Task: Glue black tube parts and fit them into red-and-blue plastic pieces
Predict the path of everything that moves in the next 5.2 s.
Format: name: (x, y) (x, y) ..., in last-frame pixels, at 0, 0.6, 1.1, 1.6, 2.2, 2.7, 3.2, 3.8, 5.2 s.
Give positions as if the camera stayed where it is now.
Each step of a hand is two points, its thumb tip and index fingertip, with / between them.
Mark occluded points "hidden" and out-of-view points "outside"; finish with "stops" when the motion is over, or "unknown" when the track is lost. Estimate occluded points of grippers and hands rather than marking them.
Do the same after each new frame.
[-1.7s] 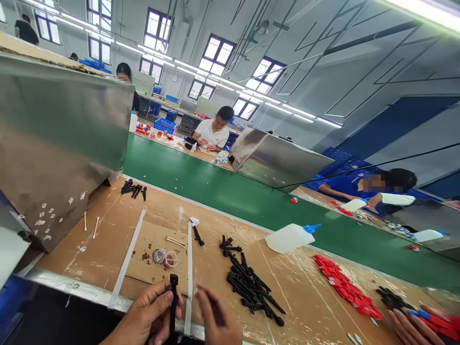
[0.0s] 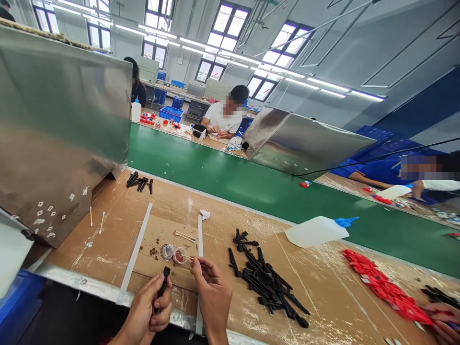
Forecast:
black plastic tube with wide end: (162, 287) (163, 289) (163, 289) (162, 288) (163, 288) (162, 290) (156, 301) (154, 309) (162, 317)
black plastic tube with side pegs: (234, 262) (234, 262) (234, 262) (234, 262) (234, 262) (234, 262) (234, 262) (235, 263) (221, 338)
wooden cotton swab: (186, 257) (188, 260) (183, 273) (176, 277) (177, 277) (179, 275) hidden hidden hidden
left hand: (163, 273)/(171, 285) (165, 276)/(170, 289) (165, 277)/(170, 289) (164, 277)/(169, 289) (165, 277)/(170, 290) (162, 278)/(169, 289) (157, 291)/(166, 302) (157, 299)/(165, 317) (165, 310)/(171, 324)
right hand: (196, 262)/(195, 261) (196, 262)/(197, 262) (192, 279)/(195, 275) (183, 282)/(183, 278) (184, 283)/(184, 280) (188, 281)/(188, 277) (197, 267)/(197, 257) (241, 279)/(237, 265) outside/(236, 326)

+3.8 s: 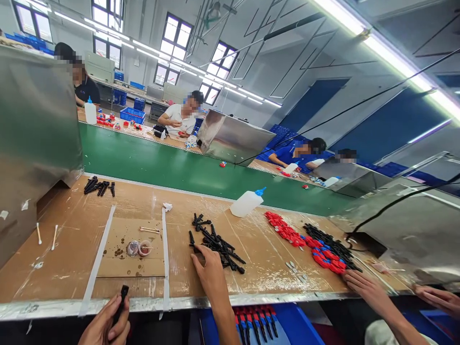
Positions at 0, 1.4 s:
black plastic tube with side pegs: (193, 242) (177, 302)
right hand: (197, 253)/(194, 244) (189, 303)/(188, 288)

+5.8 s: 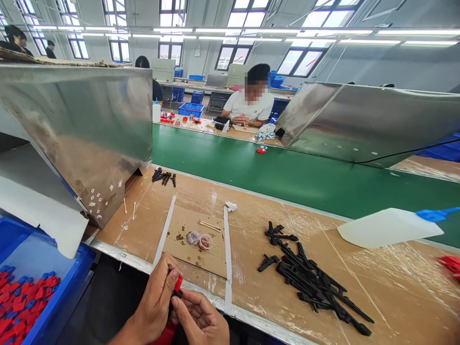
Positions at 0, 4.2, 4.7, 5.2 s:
red-and-blue plastic piece: (178, 283) (233, 333) (228, 331) (229, 325)
left hand: (174, 268)/(180, 281) (215, 343)/(210, 339) (215, 344)/(218, 318) (220, 335)/(229, 341)

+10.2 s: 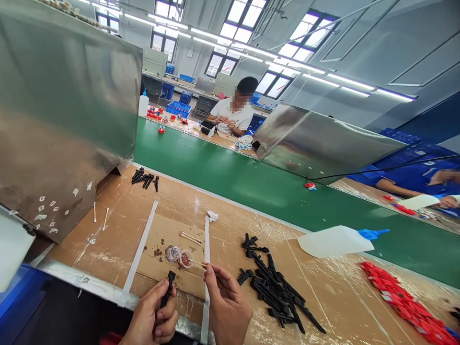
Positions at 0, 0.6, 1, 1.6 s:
wooden cotton swab: (197, 263) (183, 279) stops
right hand: (208, 269)/(208, 268) (192, 284)/(191, 282) (191, 285)/(189, 285) (193, 287)/(192, 287)

